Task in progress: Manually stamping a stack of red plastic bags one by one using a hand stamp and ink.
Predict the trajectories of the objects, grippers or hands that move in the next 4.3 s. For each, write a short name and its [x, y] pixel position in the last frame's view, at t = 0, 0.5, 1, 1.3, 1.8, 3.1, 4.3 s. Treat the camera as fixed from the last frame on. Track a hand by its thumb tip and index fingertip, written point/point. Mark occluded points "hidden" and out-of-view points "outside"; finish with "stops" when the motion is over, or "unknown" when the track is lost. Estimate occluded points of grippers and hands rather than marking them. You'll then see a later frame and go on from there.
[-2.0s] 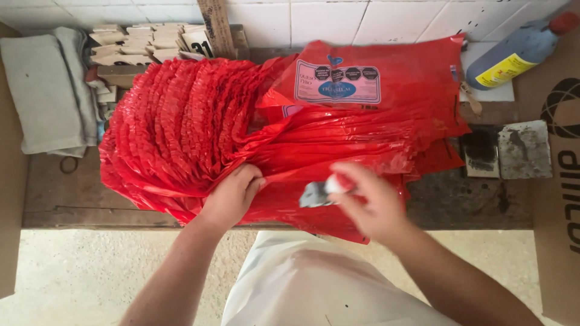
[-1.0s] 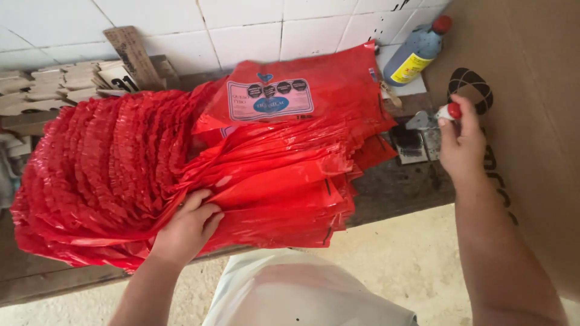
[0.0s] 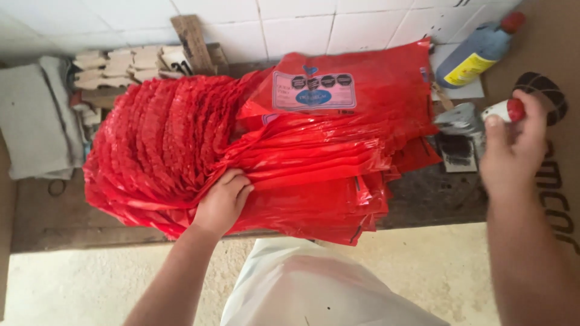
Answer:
hand stamp with red and white handle: [480, 115] [272, 192] [326, 152] [383, 143] [473, 127] [335, 181] [444, 122]
left hand: [250, 185]/[249, 185] [249, 189]/[250, 184] [257, 206]/[256, 202] [260, 221]/[260, 196] [257, 202]/[258, 199] [250, 195]/[254, 194] [255, 201]/[251, 201]
right hand: [494, 119]/[516, 94] [272, 199]/[267, 178] [342, 148]/[349, 118] [398, 145]/[415, 115] [484, 132]/[493, 110] [348, 184]/[351, 152] [458, 126]/[476, 102]

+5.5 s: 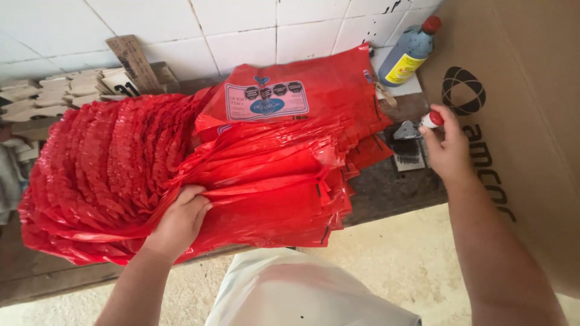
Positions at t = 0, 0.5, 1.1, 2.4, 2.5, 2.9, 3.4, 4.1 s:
hand stamp with red and white handle: [418, 126] [410, 123] [376, 132] [253, 192] [250, 191] [221, 195] [360, 130] [418, 120]
stack of red plastic bags: [207, 167] [210, 161] [214, 165] [222, 166] [223, 166] [223, 162] [214, 167] [209, 165]
left hand: [210, 205]/[208, 202] [207, 201]/[209, 202] [204, 195]/[204, 198] [216, 205]/[213, 206] [211, 200]/[209, 200] [209, 209]/[208, 204] [222, 224]/[212, 221] [208, 206]/[203, 206]
right hand: [423, 128]/[433, 107] [415, 126]/[421, 105] [384, 134]/[400, 104] [258, 196]/[257, 163] [255, 196]/[254, 163] [223, 199]/[215, 179] [367, 132]/[382, 106] [427, 123]/[434, 101]

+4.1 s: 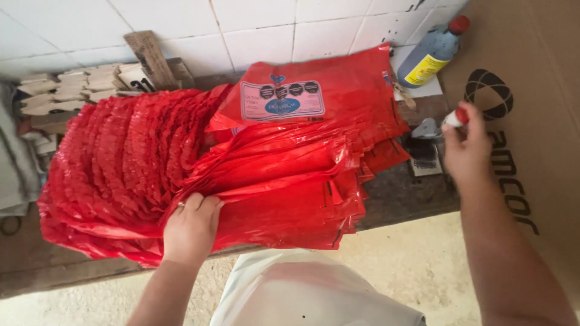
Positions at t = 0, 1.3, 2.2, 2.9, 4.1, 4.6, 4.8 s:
hand stamp with red and white handle: [440, 124] [330, 148] [441, 129] [243, 210] [441, 135] [436, 131] [435, 130]
stack of red plastic bags: [222, 163] [236, 163] [225, 163] [234, 163] [218, 164] [221, 164] [227, 163]
left hand: [220, 204]/[215, 204] [226, 224]/[223, 212] [215, 207]/[212, 208] [213, 193]/[207, 191] [222, 216]/[224, 214] [220, 209]/[221, 213] [222, 203]/[220, 203]
right hand: [449, 128]/[458, 105] [337, 151]/[350, 120] [451, 135]/[462, 112] [241, 218]/[235, 196] [449, 141]/[460, 118] [444, 134]/[448, 112] [443, 133]/[450, 111]

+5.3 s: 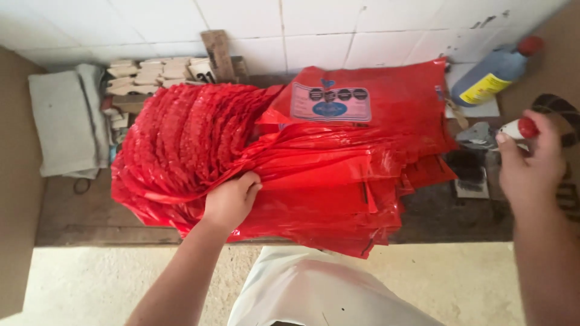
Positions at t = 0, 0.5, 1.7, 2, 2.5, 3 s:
hand stamp with red and white handle: [496, 133] [276, 190] [448, 210] [424, 227] [349, 214] [345, 197]
left hand: [257, 185]/[255, 184] [257, 179]/[255, 174] [260, 198]/[261, 198] [258, 193]/[257, 192] [258, 182]/[255, 181] [255, 186]/[257, 186]
right hand: [502, 137]/[527, 114] [279, 196]/[272, 178] [463, 205]/[473, 199] [441, 225]/[439, 221] [360, 218]/[363, 205] [364, 218]/[366, 193]

